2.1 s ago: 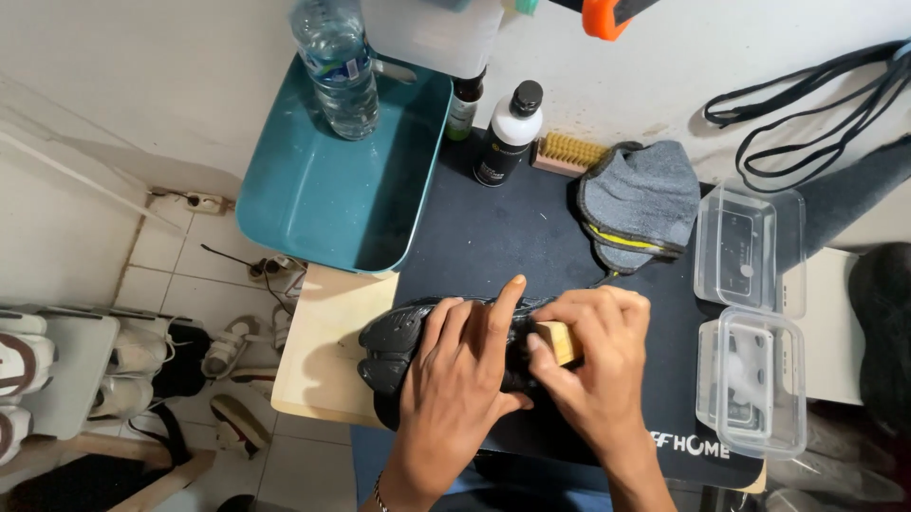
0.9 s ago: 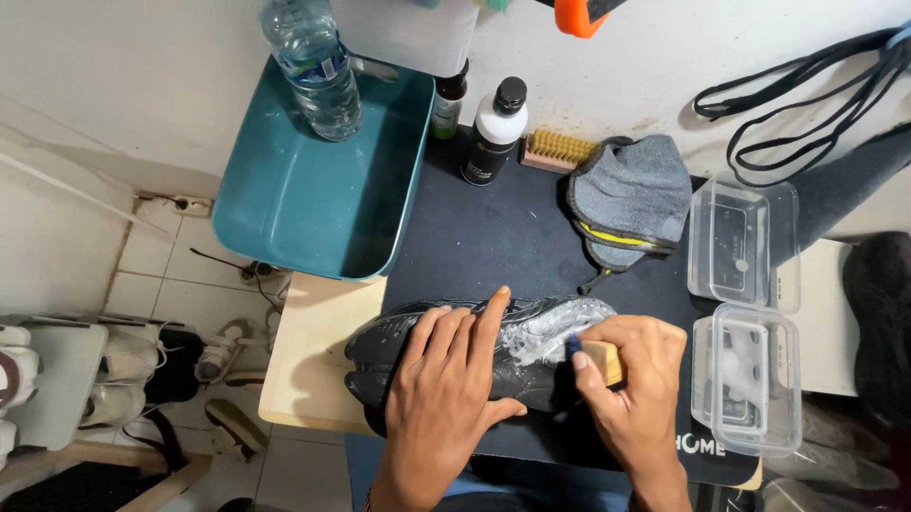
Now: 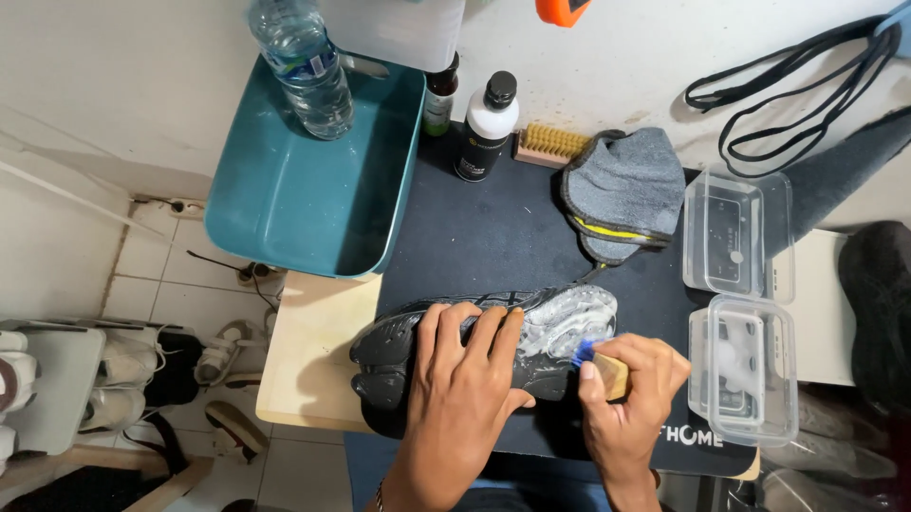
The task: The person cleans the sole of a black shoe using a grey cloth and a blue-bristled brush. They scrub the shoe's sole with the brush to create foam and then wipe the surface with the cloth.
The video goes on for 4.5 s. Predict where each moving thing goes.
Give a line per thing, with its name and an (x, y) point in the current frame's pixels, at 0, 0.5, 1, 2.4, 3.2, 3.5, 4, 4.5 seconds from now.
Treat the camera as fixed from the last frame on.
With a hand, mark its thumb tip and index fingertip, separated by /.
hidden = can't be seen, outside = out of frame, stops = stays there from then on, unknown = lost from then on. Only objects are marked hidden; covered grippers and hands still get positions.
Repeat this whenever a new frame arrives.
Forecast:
wooden brush with blue bristles: (609, 370) (622, 358) (621, 358) (584, 330) (590, 371) (630, 357) (615, 324) (626, 357)
left hand: (533, 403)/(515, 311) (547, 399)/(527, 311) (547, 399)/(529, 309) (542, 396)/(530, 310) (519, 384)/(528, 307) (548, 397)/(527, 305) stops
right hand: (590, 361)/(596, 353) (604, 348)/(608, 343) (604, 351)/(612, 342) (555, 317)/(562, 310) (544, 367)/(553, 364) (606, 348)/(609, 348) (588, 313)/(588, 310) (605, 351)/(609, 349)

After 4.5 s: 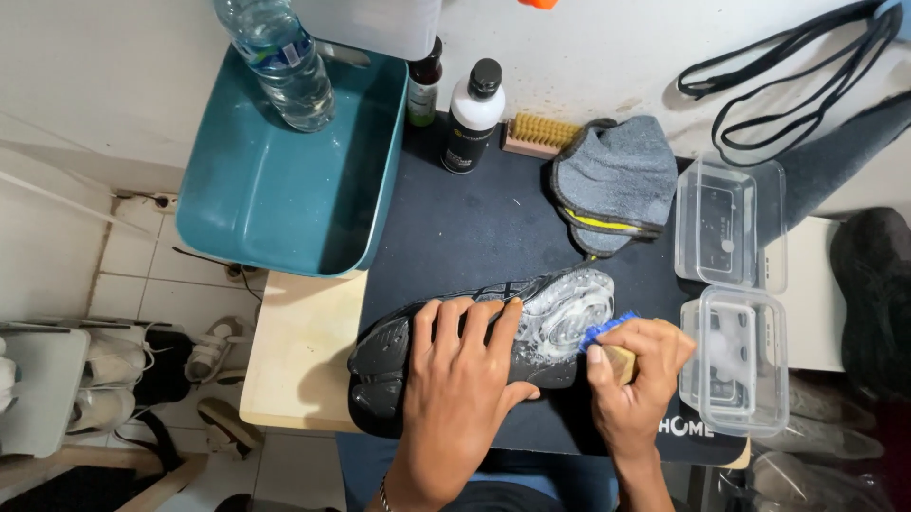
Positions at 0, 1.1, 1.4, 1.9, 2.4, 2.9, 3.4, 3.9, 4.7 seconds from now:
wooden brush with blue bristles: (618, 353) (599, 362) (591, 362) (602, 317) (589, 320) (623, 355) (605, 371) (586, 385) (586, 345)
left hand: (537, 396)/(513, 302) (534, 399)/(518, 309) (530, 393)/(518, 306) (541, 400)/(514, 311) (538, 394)/(516, 309) (540, 397)/(518, 310) (536, 398)/(518, 310) (510, 383)/(523, 311) (531, 398)/(521, 309)
right hand: (596, 346)/(600, 344) (575, 346)/(580, 344) (564, 348)/(571, 344) (575, 312)/(595, 299) (557, 314)/(580, 305) (596, 342)/(614, 337) (573, 363)/(595, 357) (543, 381)/(564, 378) (557, 337)/(579, 333)

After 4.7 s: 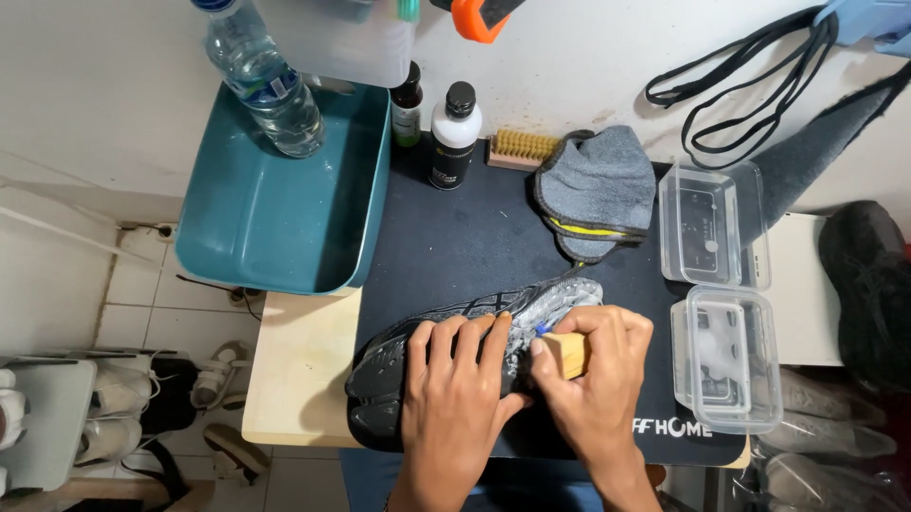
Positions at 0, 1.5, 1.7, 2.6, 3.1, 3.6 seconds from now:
black shoe: (477, 358) (480, 356) (479, 350) (455, 334) stops
wooden brush with blue bristles: (568, 348) (666, 356) (652, 361) (608, 323) (616, 323) (616, 323)
left hand: (522, 404)/(505, 317) (525, 403)/(501, 314) (526, 399)/(497, 312) (505, 374)/(458, 299) stops
right hand: (541, 342)/(562, 337) (709, 367)/(686, 326) (688, 359)/(655, 325) (651, 340)/(635, 313) (645, 362)/(635, 357) (655, 363)/(632, 394)

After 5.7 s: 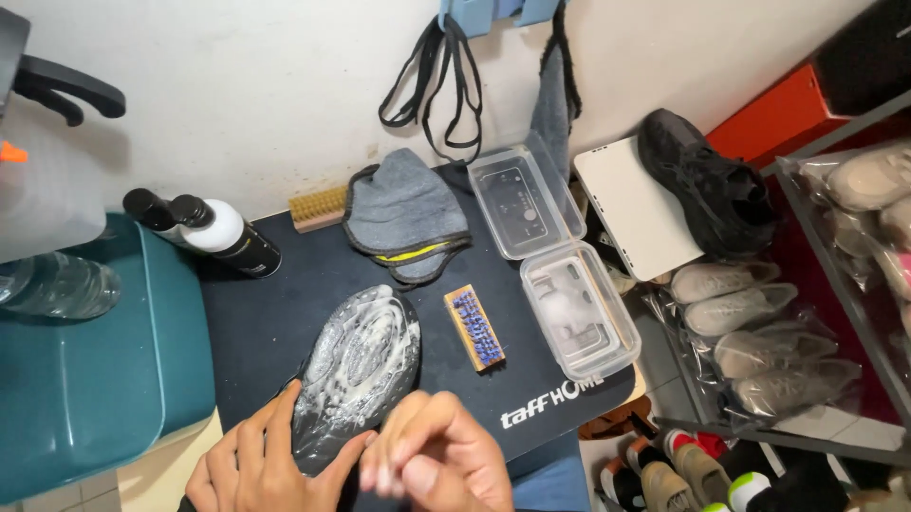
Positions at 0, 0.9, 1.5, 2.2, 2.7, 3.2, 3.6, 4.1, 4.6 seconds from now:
black shoe: (327, 415) (311, 421) (309, 426) (309, 422) (311, 422) (311, 424) (310, 423) (307, 430) (303, 431)
wooden brush with blue bristles: (474, 329) (552, 371) (591, 315) (587, 313) (585, 312) (583, 314) (582, 315) (607, 312) (550, 322)
left hand: (361, 418)/(291, 389) (379, 427)/(294, 392) (376, 431)/(294, 393) (379, 433)/(294, 393) (381, 433)/(295, 392) (380, 435)/(295, 393) stops
right hand: (411, 464)/(401, 462) (573, 363)/(617, 327) (581, 318)/(597, 267) (571, 313)/(590, 266) (570, 315)/(589, 268) (568, 317)/(587, 268) (564, 318)/(584, 272) (595, 307)/(621, 259) (549, 348)/(566, 280)

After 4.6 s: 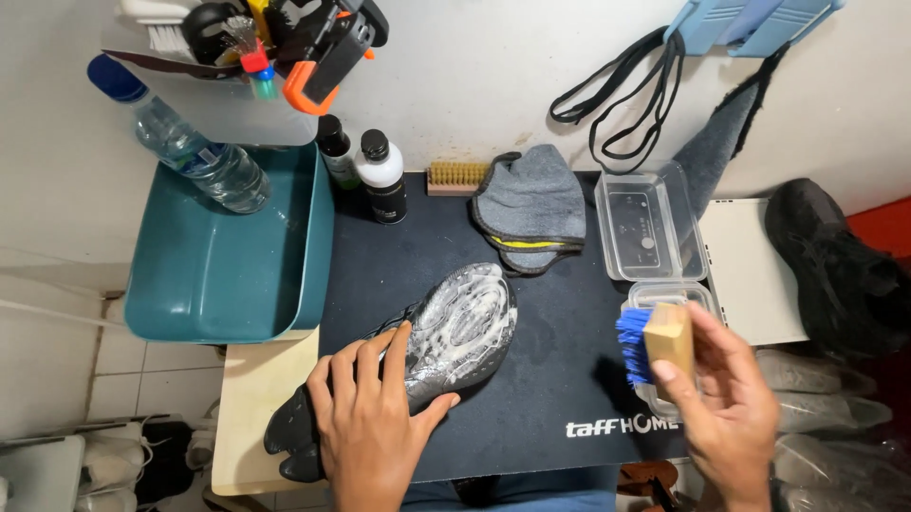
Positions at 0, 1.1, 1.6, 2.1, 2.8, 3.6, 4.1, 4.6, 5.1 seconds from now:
wooden brush with blue bristles: (658, 347) (508, 356) (516, 346) (519, 347) (495, 351) (509, 370) (508, 365) (491, 356) (499, 345)
right hand: (658, 370)/(695, 310) (498, 365)/(508, 338) (507, 353)/(521, 329) (512, 353)/(528, 328) (477, 355)/(492, 330) (499, 384)/(517, 363) (500, 378)/(516, 359) (477, 360)/(489, 341) (485, 350)/(495, 329)

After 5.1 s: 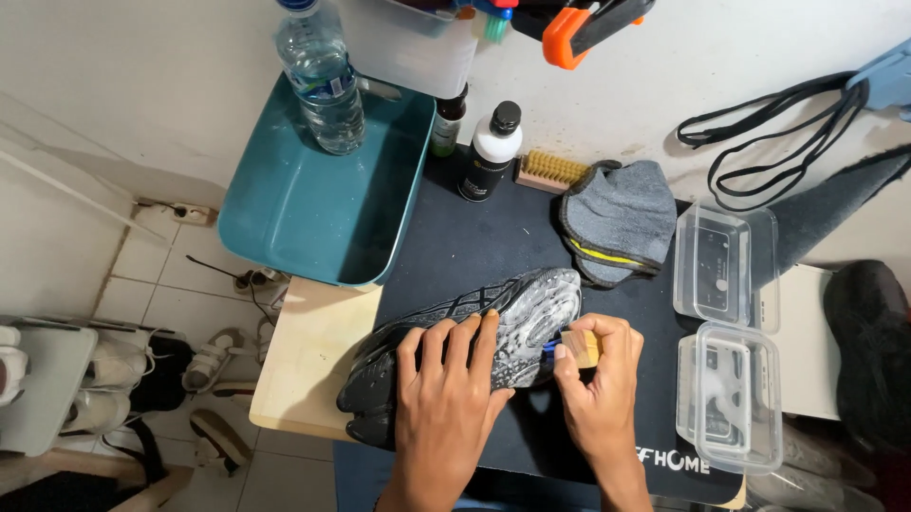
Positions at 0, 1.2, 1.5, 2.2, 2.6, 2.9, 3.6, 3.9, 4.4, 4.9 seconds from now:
wooden brush with blue bristles: (576, 348) (562, 384) (591, 347) (549, 365) (547, 371) (588, 358) (565, 383) (586, 360) (557, 360) (540, 361)
left hand: (510, 391)/(492, 315) (509, 386)/(485, 310) (510, 392)/(486, 312) (499, 387)/(487, 310) (493, 380)/(488, 308) (504, 389)/(489, 310) (505, 381)/(486, 301) (506, 386)/(486, 306) (500, 385)/(488, 308) (471, 363)/(487, 309)
right hand: (564, 350)/(573, 331) (529, 403)/(537, 387) (580, 349)/(585, 330) (520, 377)/(523, 362) (521, 377)/(526, 363) (580, 355)/(581, 342) (524, 393)/(530, 382) (574, 357)/(577, 345) (528, 363)/(532, 348) (510, 363)/(513, 347)

